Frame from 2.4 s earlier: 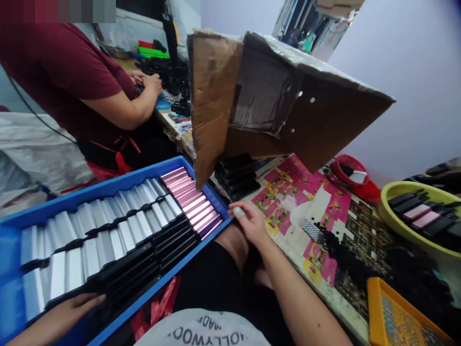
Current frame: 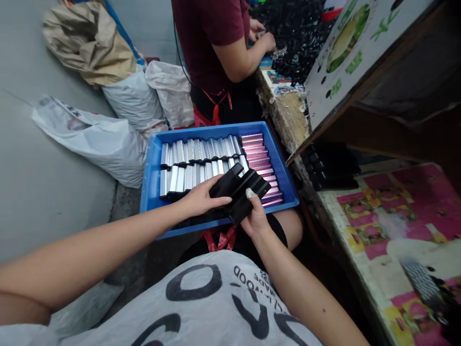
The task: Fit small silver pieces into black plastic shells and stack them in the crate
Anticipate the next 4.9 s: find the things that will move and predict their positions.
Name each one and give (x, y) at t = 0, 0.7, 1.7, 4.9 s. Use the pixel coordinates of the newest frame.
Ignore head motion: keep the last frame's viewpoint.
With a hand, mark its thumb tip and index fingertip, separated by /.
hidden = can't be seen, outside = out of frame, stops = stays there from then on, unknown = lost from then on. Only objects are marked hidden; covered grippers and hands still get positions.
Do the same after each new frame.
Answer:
stack of black plastic shells: (241, 191) (256, 211) stops
left hand: (227, 197)/(225, 174) (176, 214)/(174, 210) (178, 215)/(175, 212) (194, 206)/(186, 210)
right hand: (248, 191)/(242, 186) (259, 208)/(251, 202) (261, 208)/(251, 202) (263, 207)/(252, 201)

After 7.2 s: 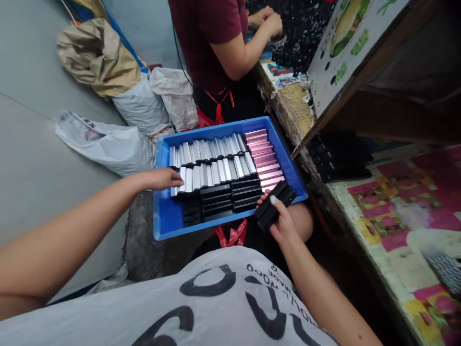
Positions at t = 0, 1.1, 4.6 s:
stack of black plastic shells: (274, 205) (371, 190) (184, 214)
left hand: (184, 185)/(182, 187) (374, 130)/(359, 96) (197, 194)/(194, 196)
right hand: (273, 200)/(271, 192) (368, 174)/(362, 183) (190, 206)/(194, 220)

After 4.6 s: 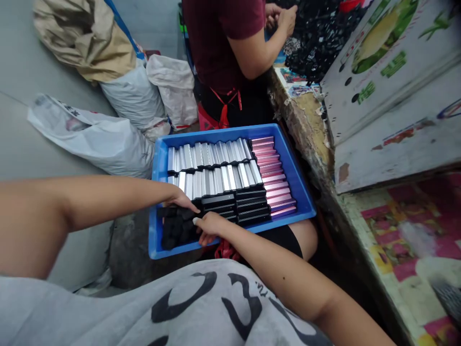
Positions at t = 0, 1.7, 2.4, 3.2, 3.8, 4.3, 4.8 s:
single black plastic shell: hidden hidden hidden (200, 194) (204, 205) (198, 209) (206, 188)
right hand: (191, 220)/(195, 235) (260, 209)/(257, 201) (257, 210)/(251, 202) (199, 202)/(201, 194) (215, 205)/(210, 197) (247, 200)/(241, 192) (204, 192)/(205, 181)

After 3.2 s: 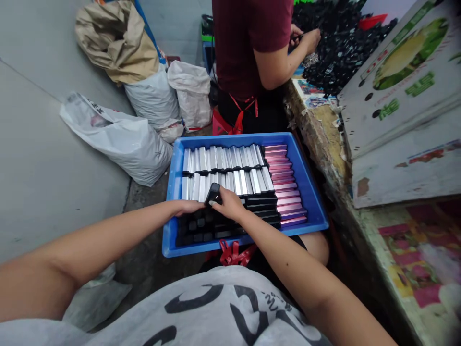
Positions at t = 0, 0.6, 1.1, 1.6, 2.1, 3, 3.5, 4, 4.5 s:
single black plastic shell: (212, 195) (216, 206) (210, 209) (219, 189) (211, 207) hidden hidden (210, 209) (210, 209)
right hand: (213, 203)/(215, 195) (228, 207)/(224, 199) (258, 205)/(253, 196) (220, 193)/(222, 183) (215, 211)/(210, 203) (286, 220)/(282, 214) (287, 222)/(284, 217) stops

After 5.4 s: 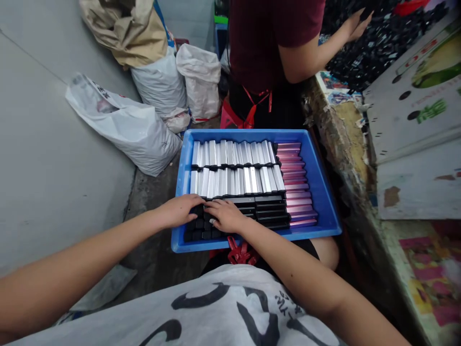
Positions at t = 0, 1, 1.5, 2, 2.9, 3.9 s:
right hand: (213, 222)/(203, 211) outside/(457, 331) outside (411, 245)/(450, 238) (389, 264)/(439, 247) outside

